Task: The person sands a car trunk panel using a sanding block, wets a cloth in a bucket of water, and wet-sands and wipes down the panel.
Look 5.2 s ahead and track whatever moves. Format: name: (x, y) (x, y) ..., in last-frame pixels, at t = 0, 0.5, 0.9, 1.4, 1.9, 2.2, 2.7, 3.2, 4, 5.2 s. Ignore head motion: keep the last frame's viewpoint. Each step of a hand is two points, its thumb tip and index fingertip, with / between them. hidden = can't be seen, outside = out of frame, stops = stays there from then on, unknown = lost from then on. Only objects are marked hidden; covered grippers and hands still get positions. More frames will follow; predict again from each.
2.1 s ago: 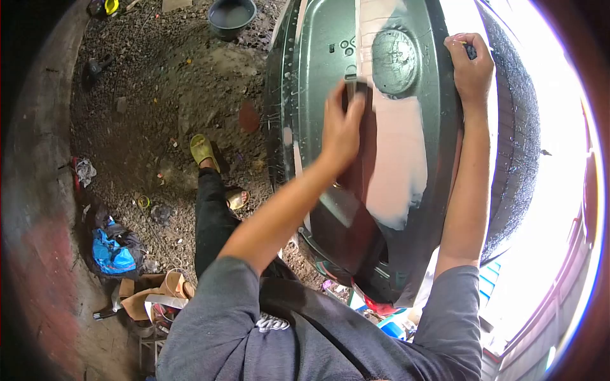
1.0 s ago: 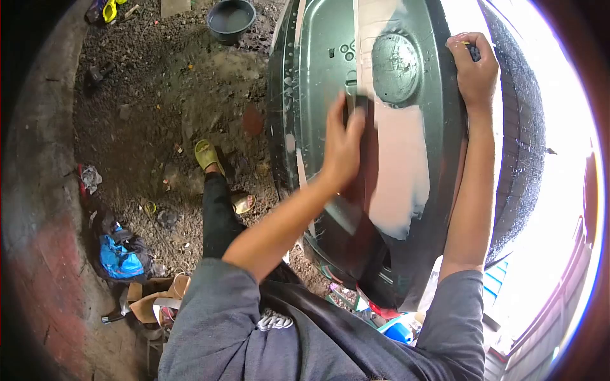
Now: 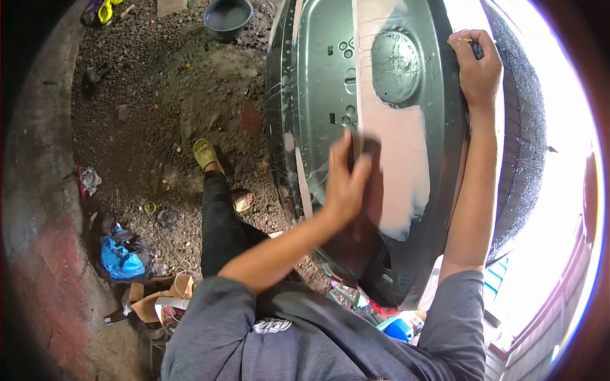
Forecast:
sanding block wrapped in sandpaper: (360, 166) (362, 193) (359, 153) (358, 162) (362, 184) (355, 69) (353, 71) (349, 32) (357, 77) outside
dark grey and yellow cloth: (476, 50) (476, 48) (476, 49) (480, 80) (483, 130) (483, 127) (484, 122) (475, 41) (466, 13) (464, 8)
left hand: (366, 161)/(347, 133) (364, 187)/(347, 161) (362, 147)/(342, 120) (360, 153)/(339, 128) (364, 183)/(347, 153) (358, 63)/(345, 48) (355, 58)/(340, 49) (352, 20)/(343, 20) (358, 62)/(338, 50) outside
right hand: (457, 38)/(457, 39) (456, 38)/(456, 36) (458, 36)/(456, 35) (453, 60)/(462, 69) (464, 107)/(469, 121) (463, 105)/(467, 114) (463, 103)/(467, 110) (454, 24)/(460, 29) outside/(449, 5) (445, 0)/(449, 5)

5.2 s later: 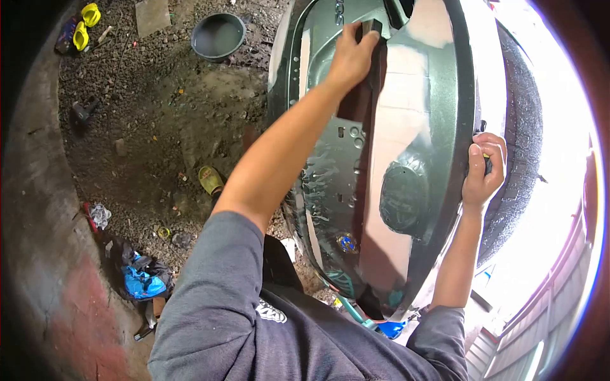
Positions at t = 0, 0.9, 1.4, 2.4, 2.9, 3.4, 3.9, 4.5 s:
sanding block wrapped in sandpaper: (368, 43) (178, 299) (210, 296) (211, 310) (198, 327) (222, 338) (55, 276) hidden
dark grey and yellow cloth: (487, 163) (367, 63) (379, 170) (372, 298) (325, 314) (288, 297) (29, 278) hidden
left hand: (376, 34)/(357, 24) (170, 283)/(166, 282) (200, 283)/(196, 279) (201, 299)/(205, 296) (184, 328)/(188, 310) (201, 348)/(219, 309) (36, 255)/(52, 240) unknown
right hand: (473, 145)/(474, 151) (361, 69)/(364, 56) (352, 196)/(356, 193) (350, 307)/(354, 305) (329, 311)/(329, 312) (303, 291)/(295, 284) (60, 306)/(43, 262) unknown

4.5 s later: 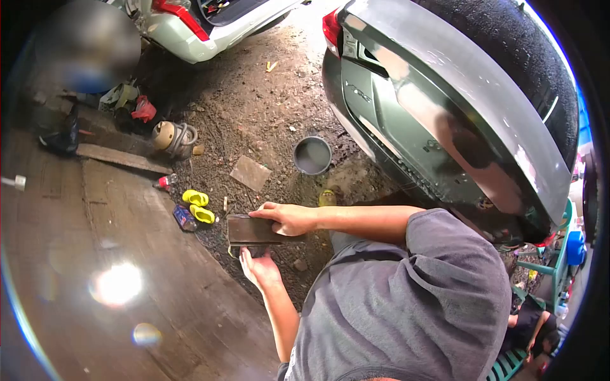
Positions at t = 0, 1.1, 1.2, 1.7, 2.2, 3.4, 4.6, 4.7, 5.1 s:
sanding block wrapped in sandpaper: (259, 231) (214, 88) (204, 87) (204, 75) (228, 56) (291, 57) (224, 165) (211, 152) (211, 148)
dark grey and yellow cloth: (238, 251) hidden hidden hidden hidden (306, 51) (307, 143) (306, 148) (311, 147)
left hand: (241, 249)/(241, 239) (212, 91)/(221, 93) (201, 92)/(209, 92) (189, 83)/(195, 78) (218, 62)/(226, 61) (287, 59)/(290, 61) (305, 142)/(317, 149) (307, 148)/(315, 155) (304, 152)/(308, 152)
right hand: (275, 229)/(249, 213) (214, 103)/(209, 79) (203, 107)/(200, 82) (203, 80)/(210, 71) (223, 62)/(233, 49) (277, 49)/(300, 54) (226, 161)/(225, 176) (216, 149)/(212, 158) (187, 119)/(195, 129)

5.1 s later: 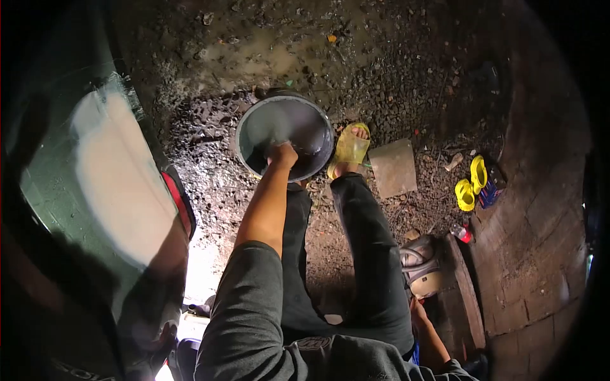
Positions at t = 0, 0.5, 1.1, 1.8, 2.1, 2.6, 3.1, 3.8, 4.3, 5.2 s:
sanding block wrapped in sandpaper: (429, 286) (422, 292) (500, 289) hidden hidden hidden hidden hidden hidden hidden
dark grey and yellow cloth: (276, 152) (283, 178) hidden hidden hidden hidden hidden hidden hidden hidden
left hand: (295, 153)/(286, 146) (278, 168)/(277, 155) unknown
right hand: (406, 314)/(410, 297) (414, 295)/(428, 282) (512, 292)/(528, 248) unknown

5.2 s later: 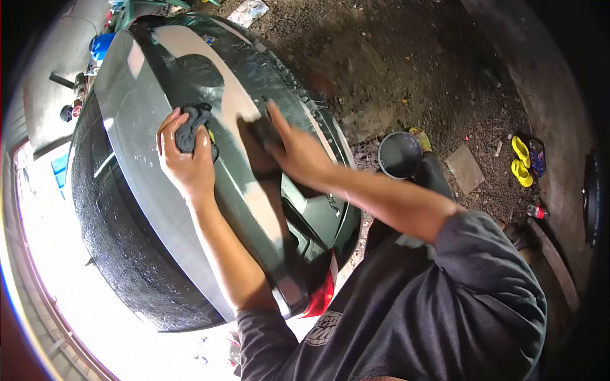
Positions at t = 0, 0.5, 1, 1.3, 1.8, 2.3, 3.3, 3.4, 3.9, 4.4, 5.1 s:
sanding block wrapped in sandpaper: (279, 151) (276, 140) (274, 134) (284, 154) (283, 157) (284, 167) (259, 121) (256, 110) (268, 162) (280, 179) (254, 120)
dark grey and yellow cloth: (193, 129) (192, 128) (192, 126) (188, 133) (188, 130) (188, 131) (189, 139) (188, 140) (189, 137) (189, 137) (184, 142)
left hand: (199, 128)/(187, 118) (197, 130)/(186, 117) (195, 132)/(185, 119) (188, 135)/(179, 122) (189, 134)/(181, 120) (188, 135)/(180, 120) (199, 129)/(185, 134) (199, 129)/(185, 134) (196, 129)/(179, 123) (197, 130)/(180, 122) (182, 136)/(178, 121)
right hand: (269, 150)/(275, 103) (266, 136)/(273, 91) (261, 123)/(268, 81) (274, 147)/(278, 102) (272, 146)/(277, 101) (275, 157)/(277, 107) (245, 116)/(254, 73) (244, 108)/(254, 67) (252, 154)/(259, 104) (263, 163)/(268, 114) (240, 114)/(243, 69)

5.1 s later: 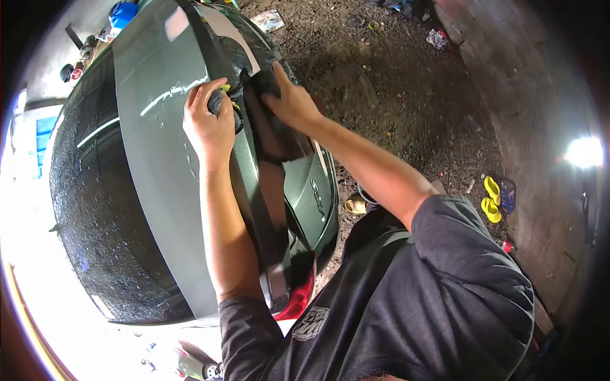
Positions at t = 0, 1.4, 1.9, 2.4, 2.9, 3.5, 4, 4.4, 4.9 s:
sanding block wrapped in sandpaper: (276, 109) (277, 123) (281, 133) (283, 145) (285, 120) (280, 99) (284, 110) (286, 121) (283, 103)
dark grey and yellow cloth: (220, 102) (219, 86) (222, 88) stops
left hand: (220, 96)/(222, 81) (227, 82)/(223, 72) (224, 86)/(224, 77) (228, 85)/(227, 77) (230, 86)/(229, 79) (230, 83)/(229, 77) (229, 86)/(229, 78) (231, 87)/(230, 80) (238, 78)/(227, 80)
right hand: (266, 99)/(280, 62) (265, 111)/(282, 77) (270, 116)/(284, 82) (270, 129)/(285, 90) (272, 112)/(286, 79) (266, 97)/(282, 63) (273, 100)/(285, 63) (276, 116)/(290, 77) (272, 97)/(285, 62)

